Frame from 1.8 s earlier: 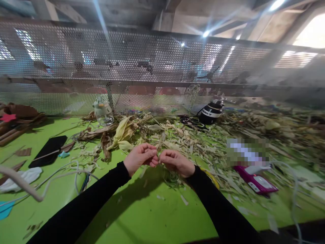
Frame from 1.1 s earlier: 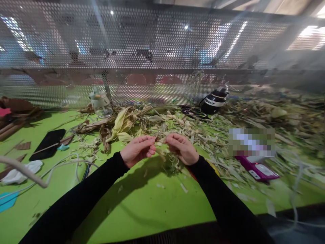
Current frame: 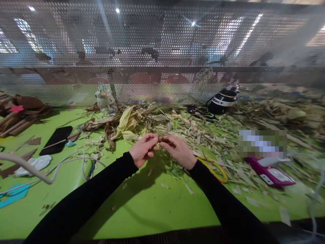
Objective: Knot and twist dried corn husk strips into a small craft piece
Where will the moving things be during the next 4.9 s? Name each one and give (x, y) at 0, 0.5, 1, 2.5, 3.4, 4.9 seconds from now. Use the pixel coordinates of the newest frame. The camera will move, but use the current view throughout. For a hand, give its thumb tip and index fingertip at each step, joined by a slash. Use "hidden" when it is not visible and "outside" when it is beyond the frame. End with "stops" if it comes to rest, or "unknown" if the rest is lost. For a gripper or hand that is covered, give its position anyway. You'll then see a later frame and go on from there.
knotted corn husk strip piece: (159, 142) (161, 144) (164, 146) (167, 147) (152, 161) (159, 154)
left hand: (161, 137)/(155, 138) (162, 141)/(158, 142) (165, 143)/(162, 140) (164, 148)/(165, 148) (163, 153)/(159, 153) (162, 144)/(158, 139)
right hand: (160, 142)/(159, 141) (161, 142)/(163, 143) (164, 140)/(168, 143) (165, 140)/(169, 146) (163, 149)/(165, 151) (161, 146)/(160, 144)

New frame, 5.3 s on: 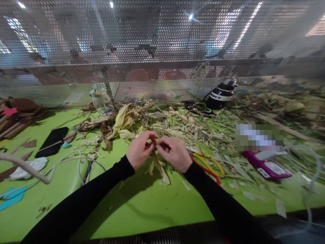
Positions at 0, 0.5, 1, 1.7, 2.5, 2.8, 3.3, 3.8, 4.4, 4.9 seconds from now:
knotted corn husk strip piece: (155, 153) (153, 151) (153, 152) (156, 156) (155, 153) (154, 152) (163, 156) (165, 156) (164, 162) (157, 156)
left hand: (154, 143)/(157, 140) (155, 139)/(155, 139) (157, 141)/(155, 141) (163, 145)/(161, 143) (157, 138)/(154, 141) (154, 142)/(154, 145) (159, 158)/(158, 161) (158, 151)/(159, 150) (161, 158)/(159, 161) (157, 147)/(153, 149)
right hand: (157, 146)/(158, 150) (156, 142)/(153, 137) (158, 144)/(158, 142) (160, 142)/(158, 140) (165, 139)/(163, 141) (172, 136)/(171, 141) (164, 137)/(166, 142) (164, 135)/(168, 141) (161, 138)/(163, 144) (160, 145)/(162, 150)

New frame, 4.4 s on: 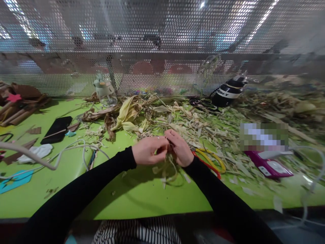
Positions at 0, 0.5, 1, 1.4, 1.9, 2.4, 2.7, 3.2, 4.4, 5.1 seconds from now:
knotted corn husk strip piece: (169, 155) (162, 148) (165, 157) (163, 154) (161, 149) (163, 151) (161, 151) (161, 146) (165, 150) (157, 151)
left hand: (165, 150)/(163, 153) (162, 139)/(158, 142) (167, 154)/(162, 154) (163, 143)/(159, 142) (162, 143)/(158, 140) (163, 142)/(158, 141) (163, 143)/(158, 140) (161, 137)/(157, 131) (162, 140)/(164, 143) (161, 142)/(157, 140)
right hand: (166, 131)/(168, 137) (166, 138)/(167, 142) (170, 139)/(172, 144) (173, 133)/(173, 133) (163, 141)/(160, 140) (166, 142)/(164, 142) (161, 144)/(157, 134) (163, 140)/(162, 139) (162, 141)/(161, 142) (165, 141)/(167, 142)

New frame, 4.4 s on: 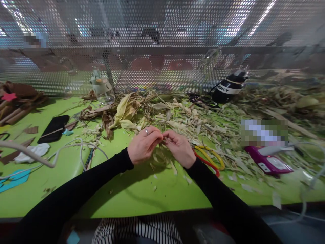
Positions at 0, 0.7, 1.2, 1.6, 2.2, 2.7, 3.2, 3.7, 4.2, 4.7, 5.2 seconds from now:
knotted corn husk strip piece: (163, 148) (155, 149) (157, 156) (158, 155) (164, 147) (162, 145) (159, 147) (159, 142) (157, 141) stops
left hand: (160, 138)/(162, 140) (158, 140)/(155, 138) (162, 151)/(159, 147) (161, 151)/(158, 146) (165, 143)/(160, 143) (162, 143)/(155, 139) (161, 144)/(156, 140) (158, 140)/(156, 137) (155, 138)/(153, 135) (156, 137)/(153, 132) (155, 137)/(157, 131)
right hand: (160, 138)/(159, 140) (163, 138)/(165, 140) (159, 140)/(161, 142) (160, 140)/(161, 141) (166, 135)/(165, 134) (161, 139)/(162, 140) (159, 140)/(161, 142) (158, 137)/(159, 140) (158, 141)/(155, 140) (161, 140)/(155, 137) (156, 139)/(159, 139)

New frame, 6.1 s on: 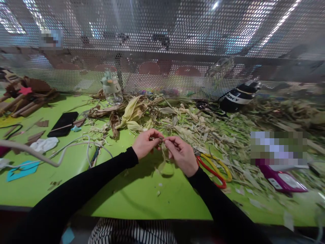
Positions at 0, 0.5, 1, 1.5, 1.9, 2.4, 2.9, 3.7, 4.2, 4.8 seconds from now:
knotted corn husk strip piece: (163, 148) (165, 149) (166, 147) (166, 149) (168, 149) (166, 144) (169, 156) (172, 138) (171, 136) (167, 125)
left hand: (163, 139)/(162, 138) (168, 143)/(162, 141) (167, 141)/(162, 139) (165, 143)/(163, 144) (167, 145)/(164, 143) (163, 133)/(159, 133) (177, 153)/(173, 153) (171, 136)/(167, 135) (174, 129)/(164, 125) (174, 112)/(173, 107)
right hand: (166, 141)/(163, 142) (168, 142)/(167, 143) (171, 143)/(170, 142) (169, 145)/(166, 145) (169, 144)/(168, 146) (172, 141)/(170, 144) (168, 148)/(168, 146) (176, 136)/(174, 130) (175, 131)/(173, 137) (174, 126)/(173, 131)

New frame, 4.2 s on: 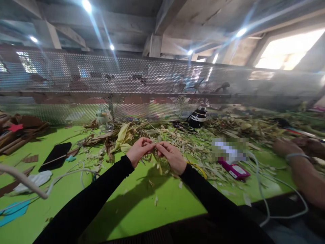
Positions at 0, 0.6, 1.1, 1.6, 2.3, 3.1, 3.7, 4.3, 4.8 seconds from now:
knotted corn husk strip piece: (155, 149) (152, 142) (144, 145) (152, 144) (154, 140) (164, 146) (163, 149) (161, 148) (162, 152)
scissors with red and yellow handles: (195, 167) (195, 167) (195, 167) (186, 165) (206, 155) (183, 161) (178, 163) (174, 164) (174, 167)
left hand: (156, 143)/(149, 142) (154, 132)/(153, 129) (151, 132)/(150, 131) (158, 135)/(158, 134) (158, 133)/(157, 128) (165, 142)/(161, 135) (166, 145)/(161, 136) (165, 145)/(158, 139) (164, 146)/(160, 143)
right hand: (157, 145)/(157, 149) (156, 141)/(156, 145) (185, 157)/(188, 156) (198, 174)/(192, 166) (204, 162)/(200, 166) (186, 160)/(174, 168) (183, 165)/(170, 170) (178, 166)/(166, 169) (170, 173)/(173, 173)

